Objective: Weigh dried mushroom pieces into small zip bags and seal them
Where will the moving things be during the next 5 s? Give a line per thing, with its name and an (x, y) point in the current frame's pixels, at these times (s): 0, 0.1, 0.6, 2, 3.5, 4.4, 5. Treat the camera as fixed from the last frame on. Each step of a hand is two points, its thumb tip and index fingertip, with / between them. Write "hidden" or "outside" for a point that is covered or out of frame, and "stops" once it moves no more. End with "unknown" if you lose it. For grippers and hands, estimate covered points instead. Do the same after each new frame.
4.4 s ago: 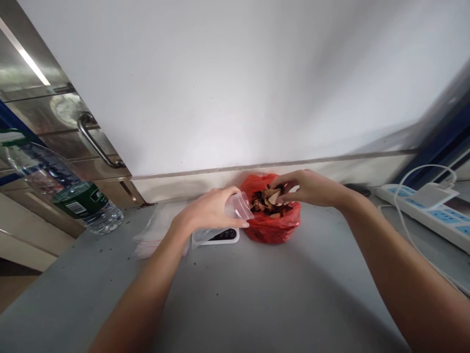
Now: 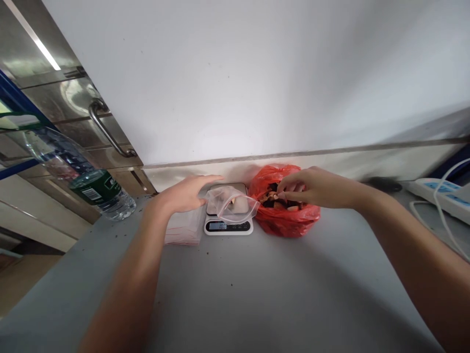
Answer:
small clear zip bag: (232, 206) (232, 206) (234, 191) (281, 207) (269, 221) (265, 221) (253, 209)
handful of dried mushroom pieces: (232, 203) (232, 203) (232, 192) (287, 226) (271, 236) (263, 237) (253, 224)
left hand: (208, 199)/(224, 179) (209, 199)/(224, 179) (224, 192)/(225, 190) (257, 185)/(252, 187) (263, 190)/(254, 210) (257, 196)/(241, 210) (239, 183)/(230, 201)
right hand: (276, 197)/(284, 206) (278, 197)/(283, 205) (274, 194)/(270, 196) (286, 182)/(310, 180) (257, 198)/(267, 205) (258, 205)/(275, 210) (267, 195)/(278, 200)

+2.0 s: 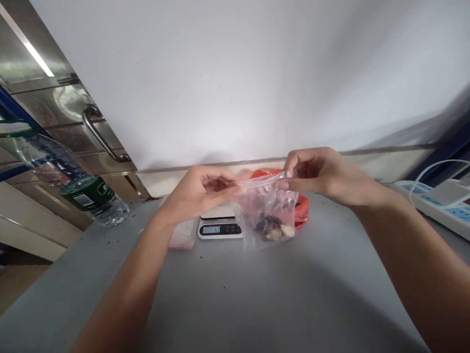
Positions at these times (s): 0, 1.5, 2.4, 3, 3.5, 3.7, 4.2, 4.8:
small clear zip bag: (267, 211) (256, 224) (252, 224) (241, 213) (243, 211) (246, 211) (274, 223) (331, 207)
handful of dried mushroom pieces: (273, 228) (258, 238) (252, 239) (243, 227) (246, 225) (247, 226) (276, 237) hidden
left hand: (246, 190)/(242, 192) (252, 195)/(244, 213) (247, 200)/(232, 214) (230, 188)/(221, 206) (228, 189)/(219, 205) (231, 190)/(219, 205) (274, 186)/(272, 194) (273, 224)/(280, 221)
right hand: (271, 187)/(294, 185) (245, 203)/(256, 208) (247, 209)/(263, 213) (256, 199)/(267, 204) (272, 199)/(281, 202) (274, 201)/(284, 202) (274, 224)/(271, 227) (326, 224)/(307, 201)

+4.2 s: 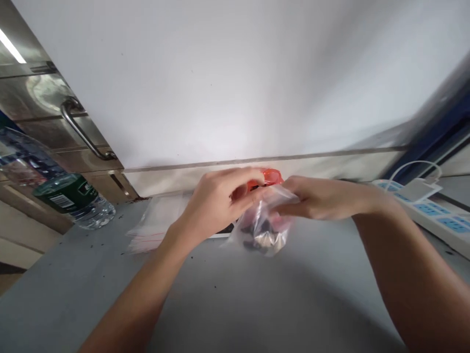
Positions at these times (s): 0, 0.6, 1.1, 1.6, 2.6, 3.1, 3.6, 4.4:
small clear zip bag: (263, 222) (317, 206) (314, 201) stops
small clear zip bag: hidden hidden hidden (163, 224) (189, 187) (214, 198) (222, 201) (237, 202)
handful of dried mushroom pieces: (265, 235) hidden hidden (302, 194) stops
left hand: (264, 186)/(262, 194) (264, 223)/(270, 219) (233, 210)/(228, 218) (173, 231)/(164, 225) (196, 203)/(205, 192) (228, 184)/(225, 189) (238, 192)/(225, 186) (239, 188)/(233, 184)
right hand: (264, 222)/(261, 226) (312, 221)/(295, 200) (289, 193)/(278, 193) (210, 231)/(210, 238) (219, 220)/(228, 221) (234, 205)/(243, 213) (238, 199)/(258, 206) (242, 198)/(232, 194)

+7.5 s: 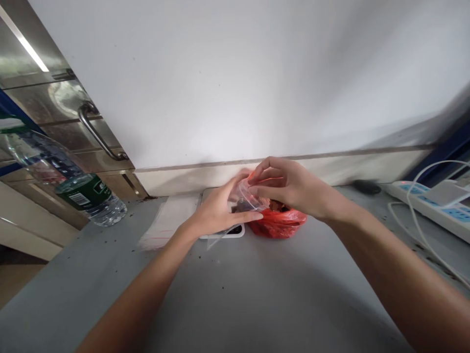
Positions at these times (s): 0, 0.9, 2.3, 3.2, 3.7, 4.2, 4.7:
small clear zip bag: (239, 206) (223, 210) (224, 211) (226, 196) (222, 210) stops
handful of dried mushroom pieces: (248, 199) (225, 204) hidden (227, 195) (221, 201) stops
left hand: (264, 215)/(253, 173) (200, 202)/(216, 198) (214, 229)/(216, 219) (226, 182)/(221, 183) (215, 220)/(209, 217) (221, 207)/(210, 210) (220, 209)/(208, 211)
right hand: (253, 192)/(257, 184) (242, 224)/(255, 215) (273, 209)/(268, 205) (246, 191)/(247, 187) (267, 199)/(266, 203) (273, 206)/(271, 208) (267, 202)/(264, 207)

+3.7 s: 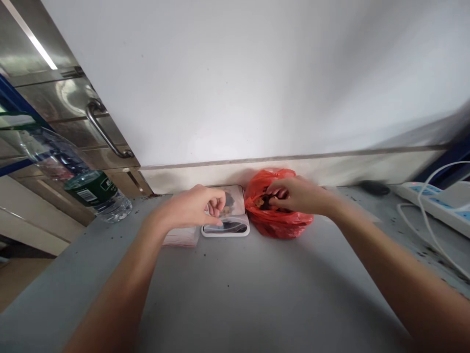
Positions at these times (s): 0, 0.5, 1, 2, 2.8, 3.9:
small clear zip bag: (229, 208) (229, 208) (229, 208) (229, 208) (234, 199) (234, 201)
left hand: (221, 219)/(215, 215) (227, 205)/(216, 208) (226, 207)/(214, 209) (204, 225)/(210, 218) (230, 199)/(227, 201) (220, 199)/(220, 198)
right hand: (273, 199)/(272, 202) (278, 205)/(277, 207) (273, 201)/(270, 206) (264, 203)/(255, 204) (244, 202)/(241, 204) (271, 195)/(269, 201)

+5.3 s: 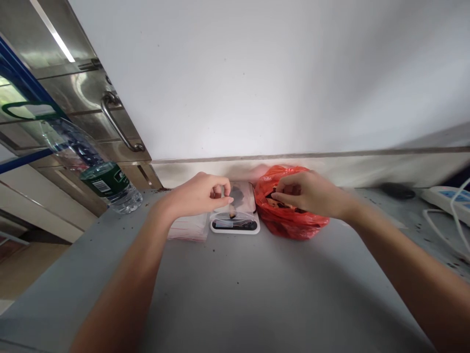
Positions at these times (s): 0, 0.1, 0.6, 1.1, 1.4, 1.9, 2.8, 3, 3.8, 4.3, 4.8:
small clear zip bag: (237, 203) (237, 203) (237, 203) (237, 203) (234, 202) (246, 197) (259, 205) (257, 205) (262, 216) (255, 205) (237, 195)
handful of dried mushroom pieces: (237, 195) (237, 195) (237, 195) (237, 195) (234, 200) (247, 209) (261, 218) (261, 217) (264, 224) (262, 212) (235, 212)
left hand: (230, 199)/(222, 204) (231, 200)/(222, 205) (227, 203)/(222, 207) (226, 214)/(220, 207) (218, 202)/(212, 206) (236, 180)/(231, 187) (244, 181)/(240, 194) (244, 185)/(239, 198) (255, 190)/(241, 210) (244, 181)/(234, 199) (216, 165)/(208, 184)

